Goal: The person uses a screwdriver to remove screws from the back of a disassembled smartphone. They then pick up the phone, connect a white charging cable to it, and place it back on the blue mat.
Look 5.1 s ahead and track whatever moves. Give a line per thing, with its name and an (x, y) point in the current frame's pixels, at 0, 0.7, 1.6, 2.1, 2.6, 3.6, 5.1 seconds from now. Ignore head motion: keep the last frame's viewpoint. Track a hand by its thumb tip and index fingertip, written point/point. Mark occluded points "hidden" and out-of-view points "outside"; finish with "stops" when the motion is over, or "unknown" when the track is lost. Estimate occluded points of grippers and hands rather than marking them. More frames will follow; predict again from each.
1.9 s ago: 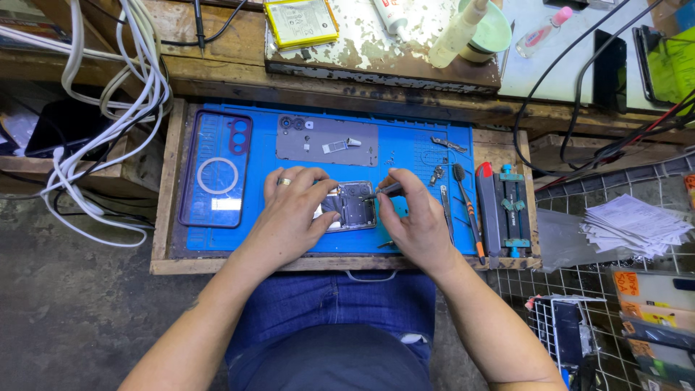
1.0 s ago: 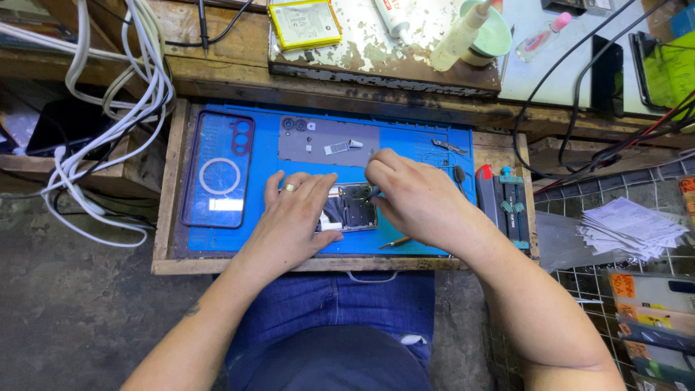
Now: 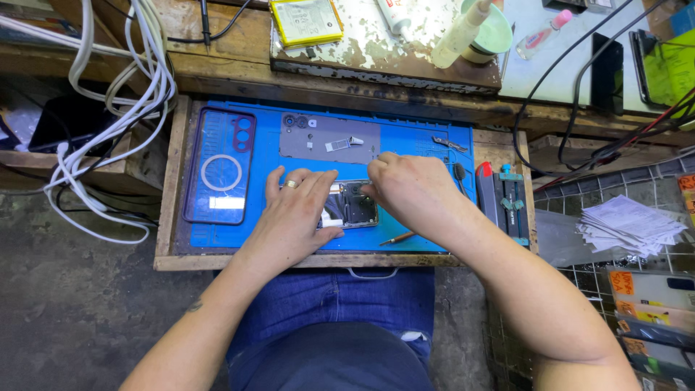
disassembled smartphone: (337, 205) (341, 204) (364, 206) stops
silver precision screwdriver: (369, 188) (379, 189) (488, 193) (478, 193) (454, 191) (456, 199) (443, 205)
left hand: (339, 236)/(333, 172) (336, 236)/(333, 175) (397, 161)/(392, 167) (402, 157)/(395, 159) (397, 167)/(392, 162) (404, 164)/(410, 159) (384, 199)/(385, 189)
right hand: (365, 192)/(384, 184) (376, 199)/(387, 186) (479, 196)/(504, 183) (469, 196)/(496, 182) (446, 196)/(472, 179) (445, 203)/(470, 186) (429, 214)/(473, 189)

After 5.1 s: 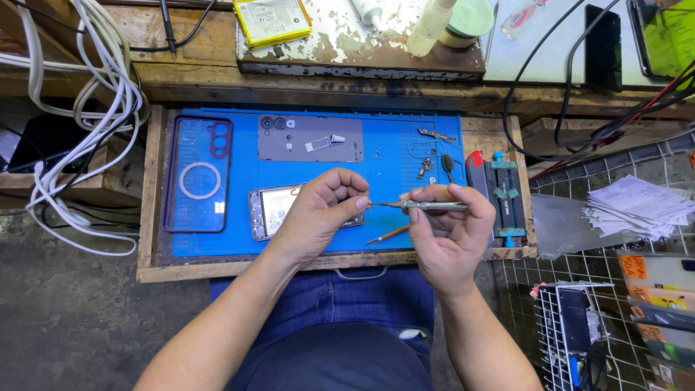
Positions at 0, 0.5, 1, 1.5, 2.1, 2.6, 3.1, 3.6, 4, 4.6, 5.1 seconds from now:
disassembled smartphone: (291, 207) (291, 207) (287, 210) (305, 209) (307, 208) (304, 209) (304, 207) (310, 207) (321, 203) stops
silver precision screwdriver: (426, 205) (398, 193) (380, 194) (366, 198) (358, 198) (356, 197) (357, 196) (418, 164) (470, 173) (482, 183) (417, 149)
left hand: (368, 201)/(368, 190) (361, 209)/(364, 193) (349, 209)/(360, 186) (345, 222)/(346, 184) (312, 236)/(302, 181) (312, 238)/(301, 185) (313, 236)/(302, 184) (322, 229)/(313, 185) (353, 172)/(353, 171) (379, 140)/(377, 141) (361, 149)/(359, 148)
right hand: (413, 215)/(455, 188) (391, 204)/(410, 167) (376, 204)/(382, 176) (369, 207)/(372, 194) (364, 200)/(384, 193) (364, 197)/(386, 196) (363, 202)/(379, 193) (422, 171)/(422, 161) (459, 181)/(493, 154) (470, 188)/(505, 165) (412, 154)/(429, 137)

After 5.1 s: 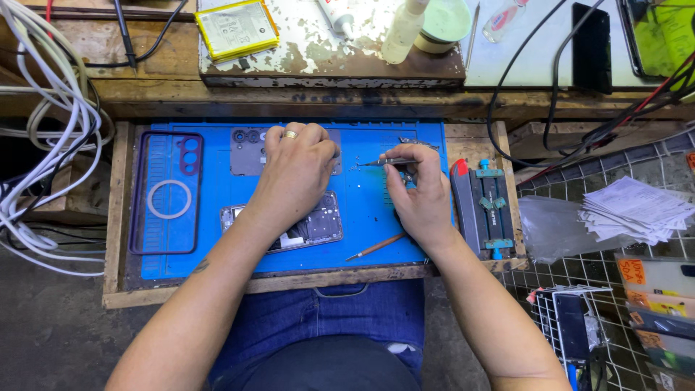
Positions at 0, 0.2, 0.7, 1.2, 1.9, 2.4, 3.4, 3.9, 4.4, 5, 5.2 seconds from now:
disassembled smartphone: (295, 228) (295, 228) (295, 228) (295, 228) (295, 228) (295, 228) (255, 228) (275, 220) stops
silver precision screwdriver: (391, 162) (389, 161) (404, 162) (407, 168) (407, 180) (403, 187) (354, 221) (341, 231) (331, 234) stops
left hand: (333, 163)/(332, 162) (334, 163)/(334, 162) (338, 170)/(334, 167) (363, 179)/(361, 172) (346, 191)/(344, 188) (337, 205)/(336, 200) (327, 243)/(326, 235) (313, 249)/(330, 236) (312, 242)/(323, 223) (268, 260)/(256, 206) (268, 260)/(254, 204)
right hand: (387, 167)/(402, 150) (385, 167)/(400, 150) (396, 168)/(413, 152) (398, 174)/(421, 156) (400, 186)/(437, 168) (396, 192)/(433, 171) (352, 232)/(359, 200) (346, 237)/(346, 215) (341, 244)/(336, 228) (329, 238)/(350, 229) (334, 239)/(347, 228)

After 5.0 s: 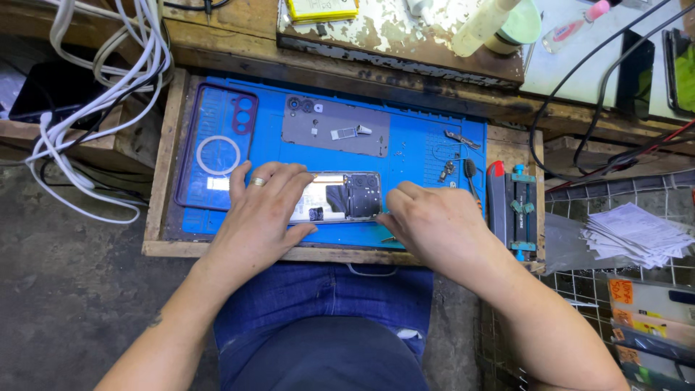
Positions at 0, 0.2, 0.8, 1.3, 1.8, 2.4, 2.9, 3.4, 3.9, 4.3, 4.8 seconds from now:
disassembled smartphone: (324, 198) (322, 198) (321, 196) (322, 200) (322, 200) (322, 200) (329, 196) (332, 195) (334, 198) (332, 173) (347, 157)
silver precision screwdriver: (381, 216) (384, 215) (389, 210) (469, 182) (478, 187) (472, 191) (471, 199) (475, 186) (439, 148) (435, 155) (437, 158)
left hand: (311, 232)/(309, 177) (311, 232)/(308, 174) (311, 230)/(309, 176) (299, 233)/(301, 169) (250, 241)/(243, 179) (287, 242)/(287, 182) (313, 229)/(319, 175) (315, 231)/(324, 162) (321, 231)/(333, 159) (329, 223)/(324, 152) (314, 150)/(371, 147)
right hand: (379, 219)/(403, 213) (385, 220)/(402, 212) (391, 219)/(395, 206) (461, 186)/(491, 164) (467, 196)/(503, 178) (463, 199)/(498, 184) (459, 206)/(498, 183) (462, 191)/(496, 166) (432, 159)/(443, 115) (427, 163)/(435, 131) (392, 165)/(389, 143)

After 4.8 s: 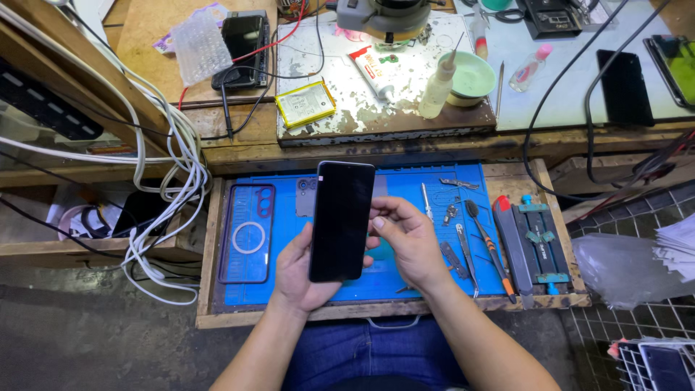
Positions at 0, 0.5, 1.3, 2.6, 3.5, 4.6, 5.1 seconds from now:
disassembled smartphone: (341, 222) (337, 228) (349, 227) (350, 227) (351, 226) (363, 231) (348, 223)
left hand: (305, 222)/(354, 210) (304, 219)/(358, 220) (303, 225)/(362, 221) (302, 228)/(359, 223) (302, 227)/(359, 224) (318, 240)/(351, 226) (324, 277)/(324, 263)
right hand: (377, 220)/(372, 203) (369, 231)/(367, 224) (380, 229)/(375, 222) (378, 233)/(371, 227) (381, 232)/(372, 225) (363, 243)/(358, 218) (348, 237)/(346, 213)

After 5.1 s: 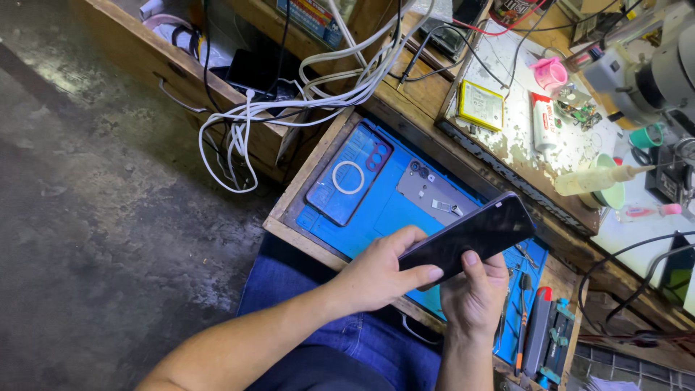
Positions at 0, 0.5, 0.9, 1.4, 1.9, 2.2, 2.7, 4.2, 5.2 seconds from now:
disassembled smartphone: (467, 240) (448, 237) (435, 234) (416, 238) (436, 233) (438, 235) (447, 238) (438, 253) (439, 239)
white charging cable: (232, 141) (232, 141) (232, 141) (232, 141) (232, 141) (219, 147) (249, 157) (210, 179) (248, 193)
left hand: (434, 272)/(430, 258) (410, 264)/(406, 256) (396, 264)/(390, 255) (369, 269)/(366, 249) (242, 175)/(229, 164) (206, 168)/(197, 163) (250, 186)/(215, 162) (217, 244)/(225, 240) (240, 242)/(237, 249)
right hand: (468, 253)/(475, 232) (454, 250)/(458, 230) (442, 247)/(444, 225) (434, 251)/(435, 229) (439, 247)/(444, 224) (441, 251)/(445, 229) (448, 253)/(454, 227) (440, 270)/(440, 250) (451, 250)/(451, 227)

